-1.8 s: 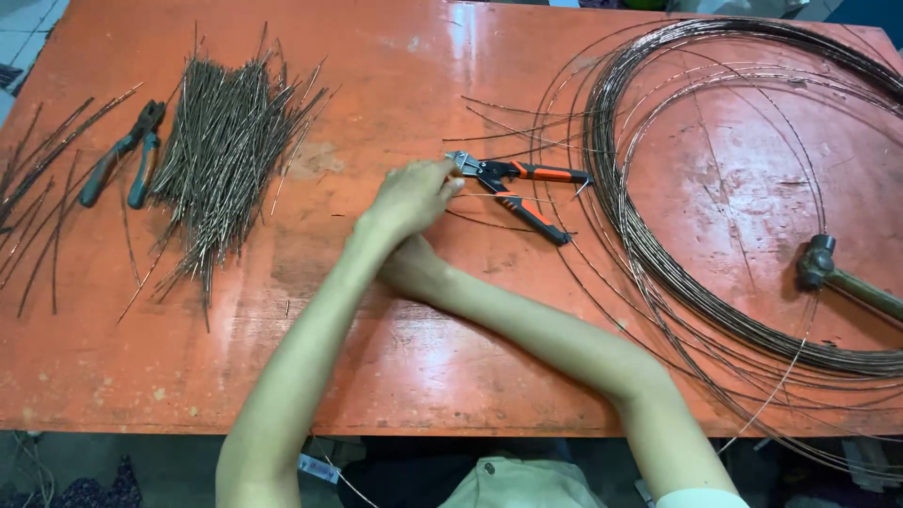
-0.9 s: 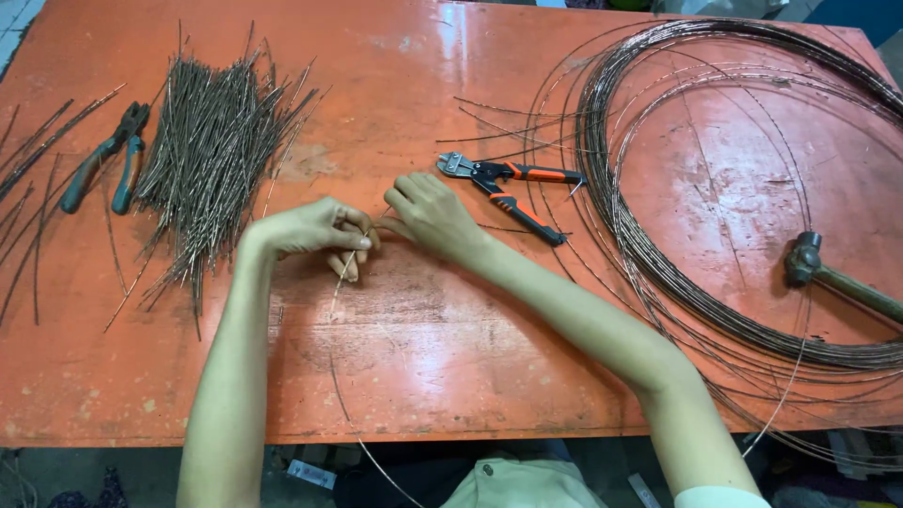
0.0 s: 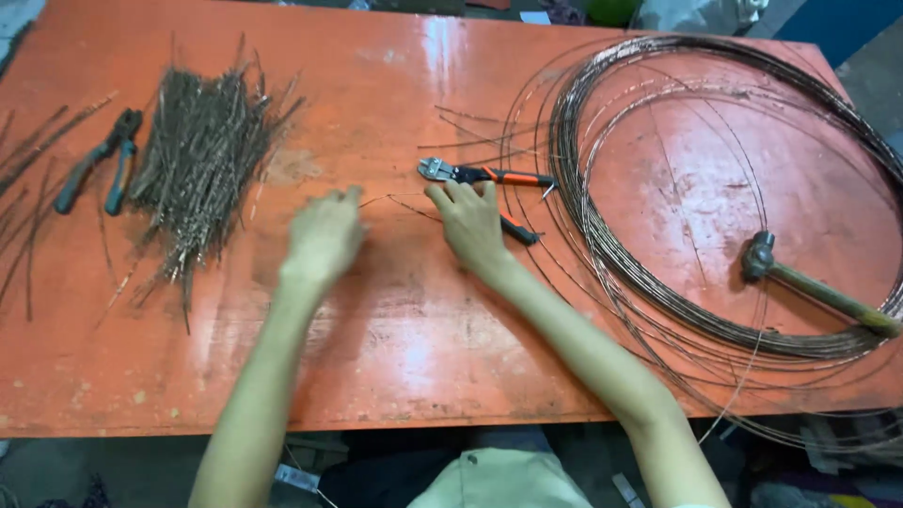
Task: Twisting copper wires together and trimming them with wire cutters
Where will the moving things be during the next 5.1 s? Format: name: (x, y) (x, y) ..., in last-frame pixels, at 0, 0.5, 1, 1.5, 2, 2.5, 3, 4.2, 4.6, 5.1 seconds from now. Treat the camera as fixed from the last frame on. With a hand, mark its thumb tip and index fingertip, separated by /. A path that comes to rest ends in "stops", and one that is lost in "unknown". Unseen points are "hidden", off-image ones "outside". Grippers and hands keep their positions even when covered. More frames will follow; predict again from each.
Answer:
long copper wire strand: (353, 209) (402, 188) (362, 158) (377, 166) (377, 172) (393, 172) stops
left hand: (361, 230)/(358, 191) (391, 208)/(399, 197) (355, 174)/(363, 158) (367, 184)/(375, 169) (365, 180)/(373, 163) (383, 184)/(383, 177) (387, 190)/(382, 185) (390, 189)/(383, 189) (390, 190)/(384, 187) (388, 189)/(384, 178)
right hand: (440, 202)/(430, 193) (454, 151)/(451, 153) (449, 201)/(459, 196) (447, 219)/(450, 212) (465, 125)/(460, 119) (414, 159)/(415, 162) (420, 153)/(415, 153) stops

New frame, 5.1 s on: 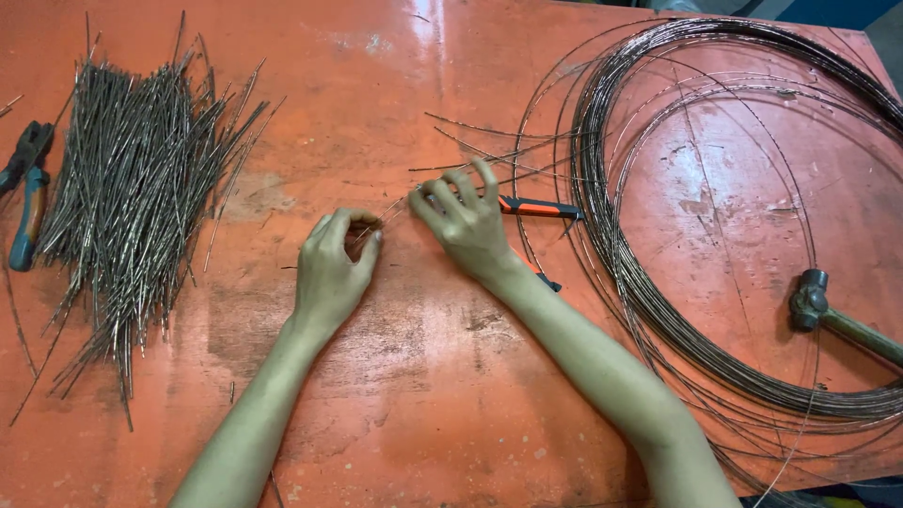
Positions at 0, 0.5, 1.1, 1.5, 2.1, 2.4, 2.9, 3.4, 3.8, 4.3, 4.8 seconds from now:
right hand: (421, 187)/(418, 198) (406, 201)/(409, 217) (396, 208)/(401, 219) (394, 210)/(401, 221) (392, 212)/(400, 221) (395, 211)/(401, 220) (393, 210)/(402, 219) (393, 209)/(402, 221) (393, 209)/(403, 220) (395, 208)/(402, 219) (404, 198)/(403, 207)

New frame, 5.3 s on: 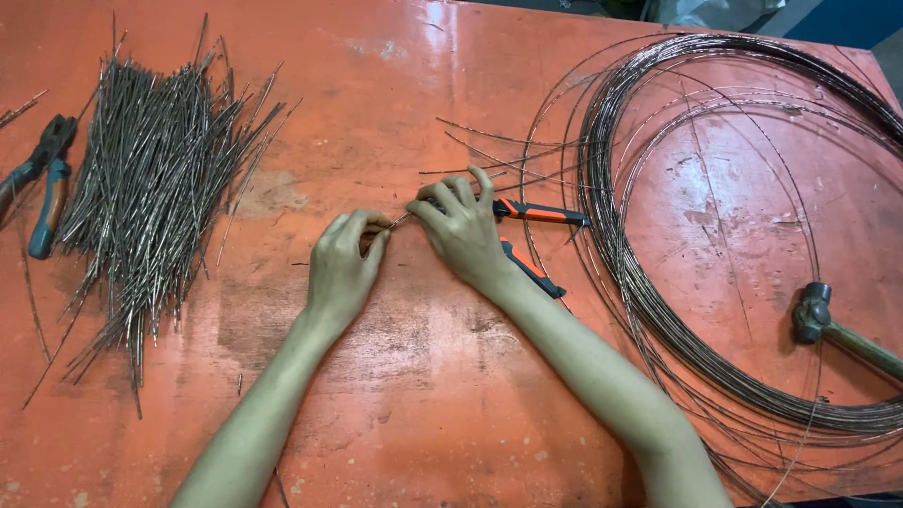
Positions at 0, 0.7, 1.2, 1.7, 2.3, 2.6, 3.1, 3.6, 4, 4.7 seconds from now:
long copper wire strand: (399, 220) (398, 222) (381, 219) (429, 190) (416, 184) (413, 188) (416, 188) stops
left hand: (386, 237)/(384, 226) (394, 237)/(391, 212) (354, 258)/(351, 235) (385, 221)/(401, 202) (391, 204)/(386, 202) stops
right hand: (408, 208)/(412, 207) (409, 209)/(419, 210) (453, 182)/(461, 186) (507, 174)/(517, 175) (484, 169)/(491, 170) (485, 172)/(488, 168) (490, 163)/(491, 161) (489, 162)/(487, 158) (494, 160)/(487, 154) (500, 158)/(494, 159)

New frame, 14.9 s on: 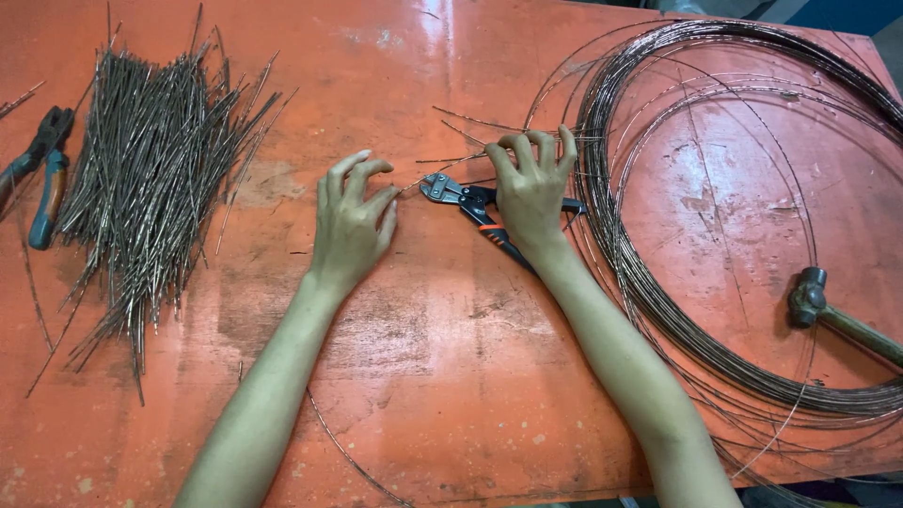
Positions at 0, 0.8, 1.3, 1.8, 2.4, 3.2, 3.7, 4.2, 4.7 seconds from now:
long copper wire strand: (418, 182) (419, 180) (421, 179) (421, 180) (421, 180) (420, 178) (407, 180) (404, 184) (399, 187)
right hand: (502, 146)/(493, 152) (501, 147)/(492, 154) (501, 148)/(491, 154) (502, 147)/(491, 153) (505, 144)/(494, 154) (497, 150)/(491, 153) (515, 194)/(507, 193) (520, 230)/(523, 195) (501, 264)/(518, 243)

